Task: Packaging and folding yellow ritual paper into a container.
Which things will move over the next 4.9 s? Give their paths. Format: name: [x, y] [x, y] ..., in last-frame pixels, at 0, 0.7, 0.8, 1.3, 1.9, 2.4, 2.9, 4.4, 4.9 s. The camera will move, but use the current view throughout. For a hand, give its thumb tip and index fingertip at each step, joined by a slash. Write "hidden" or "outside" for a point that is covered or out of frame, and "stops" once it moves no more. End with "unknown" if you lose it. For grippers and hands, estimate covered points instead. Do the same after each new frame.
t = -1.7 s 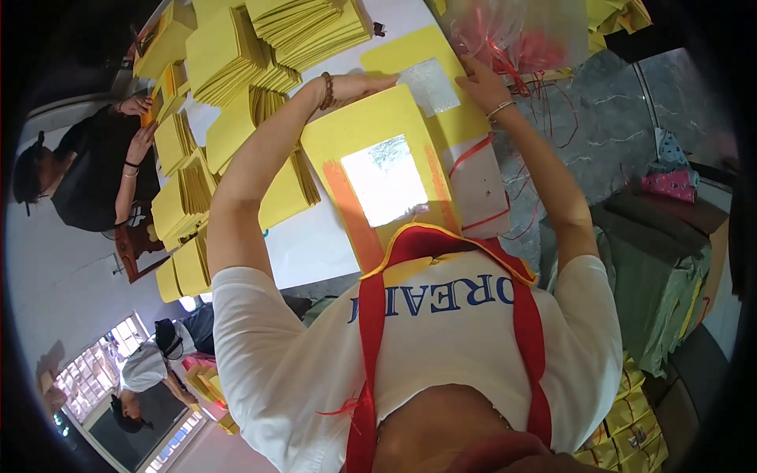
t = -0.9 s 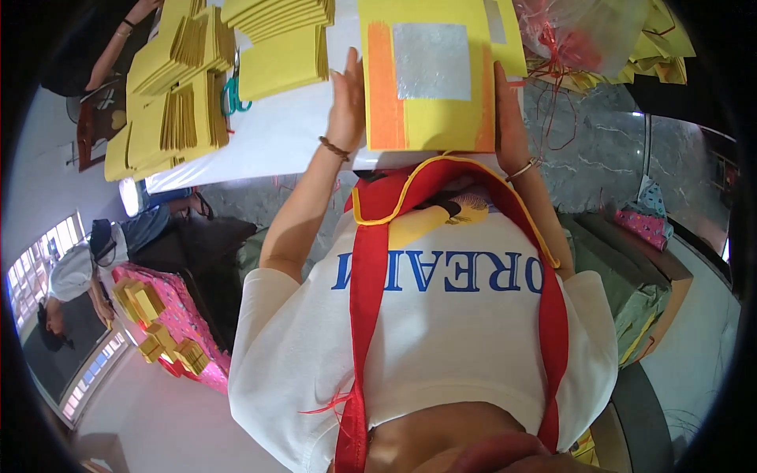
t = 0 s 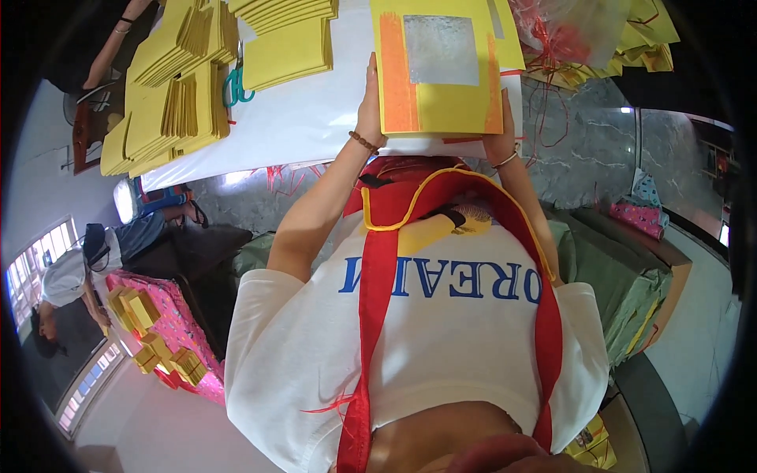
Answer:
thick stack of yellow ritual paper with silver foil: [439, 61] [438, 60] [445, 113] stops
left hand: [367, 71]/[380, 61] [352, 73]/[366, 51] [376, 77]/[366, 54] [413, 127]/[419, 111] [408, 99]/[403, 98] [408, 91]/[407, 96] [399, 107]/[410, 68] [397, 59]/[385, 48] [384, 50]/[365, 17]
right hand: [495, 97]/[484, 83] [528, 87]/[498, 61] [525, 89]/[501, 61] [507, 90]/[473, 85] [511, 87]/[472, 85] [503, 92]/[479, 71] [484, 94]/[476, 79] [477, 79]/[477, 61] [476, 79]/[476, 62]

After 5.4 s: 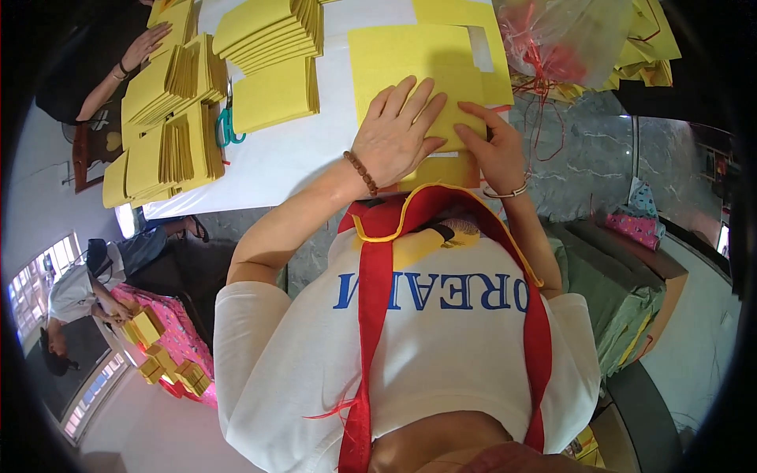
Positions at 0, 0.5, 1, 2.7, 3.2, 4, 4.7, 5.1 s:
thin bundle of yellow ritual paper: [419, 109] [414, 109] [422, 119] [274, 94] [269, 91] stops
left hand: [437, 140]/[442, 97] [429, 143]/[437, 103] [439, 143]/[451, 112] [297, 121]/[282, 87] [387, 187]/[398, 157] [381, 167]/[382, 163] [375, 166]/[391, 143] [340, 138]/[382, 113]
right hand: [461, 130]/[462, 106] [441, 184]/[439, 144] [514, 129]/[497, 101] [492, 135]/[478, 117] [487, 127]/[468, 119] [476, 126]/[464, 118] [464, 140]/[464, 124] [473, 138]/[468, 122]

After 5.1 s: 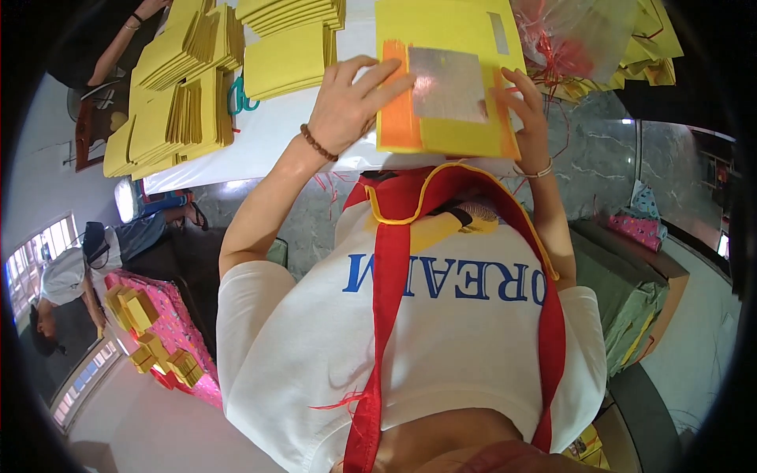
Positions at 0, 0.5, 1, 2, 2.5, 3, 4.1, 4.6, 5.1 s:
thin bundle of yellow ritual paper: [447, 92] [444, 82] [435, 76] [435, 72] [432, 74] [322, 37] [292, 60] stops
left hand: [364, 98]/[409, 74] [389, 109]/[380, 107] [395, 90]/[387, 73] [453, 114]/[458, 72] [440, 121]/[455, 88] [312, 50]/[330, 19] [315, 92]/[303, 57] [408, 140]/[418, 113] [416, 127]/[418, 122]
right hand: [494, 108]/[491, 91] [480, 127]/[479, 107] [476, 94]/[483, 74] [476, 114]/[492, 87] [467, 138]/[465, 106] [521, 115]/[517, 90] [507, 109]/[503, 92] [494, 107]/[489, 96] [498, 104]/[487, 97]

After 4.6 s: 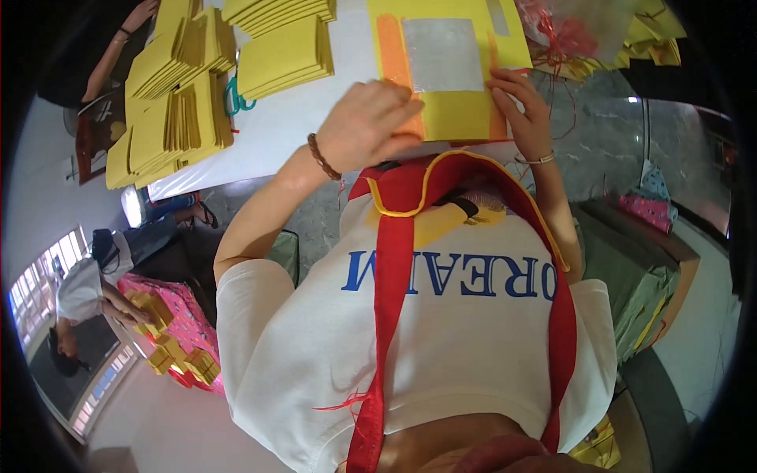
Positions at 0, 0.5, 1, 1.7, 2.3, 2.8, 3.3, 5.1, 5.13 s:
thin bundle of yellow ritual paper: hidden [448, 61] [444, 58] [442, 61] [444, 54] [441, 85] [434, 64] stops
left hand: [409, 132]/[419, 103] [417, 117]/[418, 113] [403, 89]/[405, 92] [408, 91]/[407, 95] [373, 90]/[413, 65] [393, 128]/[405, 107] [396, 81]/[396, 75] [455, 107]/[463, 66] [454, 108]/[463, 66]
right hand: [497, 93]/[492, 81] [501, 90]/[490, 82] [494, 104]/[491, 84] [493, 103]/[491, 84] [497, 102]/[498, 83] [493, 140]/[491, 123] [484, 91]/[488, 68] [467, 135]/[468, 99] [466, 135]/[467, 99]

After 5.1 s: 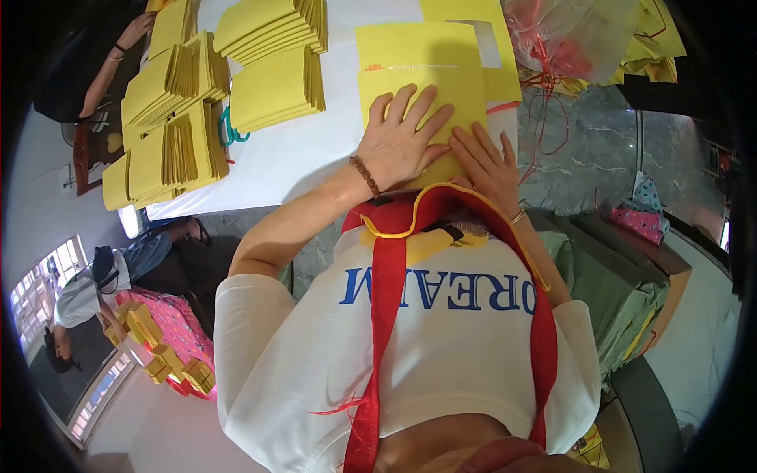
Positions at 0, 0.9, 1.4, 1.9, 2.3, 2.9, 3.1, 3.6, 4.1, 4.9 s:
thin bundle of yellow ritual paper: [423, 109] [419, 89] [273, 80] [276, 84] [277, 84] [269, 83] stops
left hand: [440, 149]/[449, 108] [401, 113]/[417, 84] [265, 96]/[276, 72] [282, 109]/[282, 81] [285, 115]/[277, 78] [404, 188]/[418, 152] [408, 184]/[419, 162] [404, 157]/[403, 151] [403, 146]/[401, 141] [401, 142]/[400, 140]
right hand: [451, 175]/[453, 141] [501, 157]/[509, 124] [493, 150]/[487, 133] [488, 148]/[484, 133] [490, 145]/[488, 129] [485, 141]/[480, 130] [489, 140]/[479, 130] [489, 139]/[477, 129] [499, 136]/[480, 130] [480, 150]/[479, 130]

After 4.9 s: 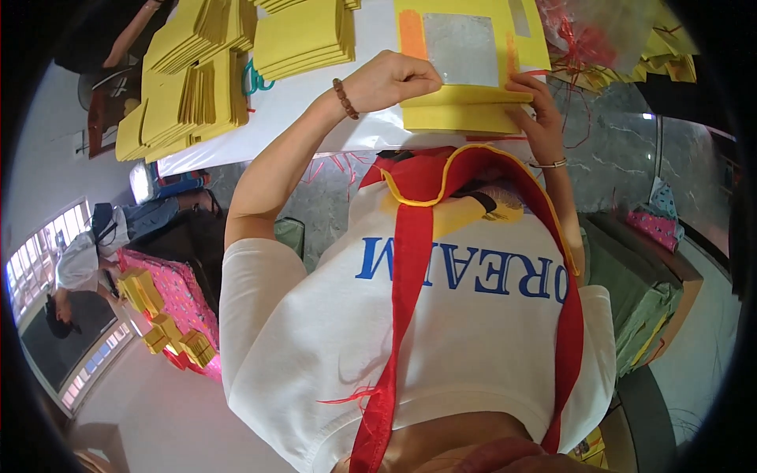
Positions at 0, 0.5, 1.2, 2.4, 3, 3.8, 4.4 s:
thin bundle of yellow ritual paper: [460, 52] [459, 51] [460, 50] [468, 76] [460, 63] [454, 59] [456, 56]
left hand: [433, 87]/[431, 88] [425, 111]/[466, 100] [417, 130]/[451, 106] [394, 89]/[433, 74] [410, 82]/[412, 77] [414, 64]/[393, 33] [484, 106]/[500, 57]
right hand: [511, 107]/[510, 86] [511, 102]/[509, 84] [512, 97]/[510, 84] [510, 105]/[515, 84] [501, 91]/[501, 71] [498, 75]/[500, 56] [499, 71]/[500, 53]

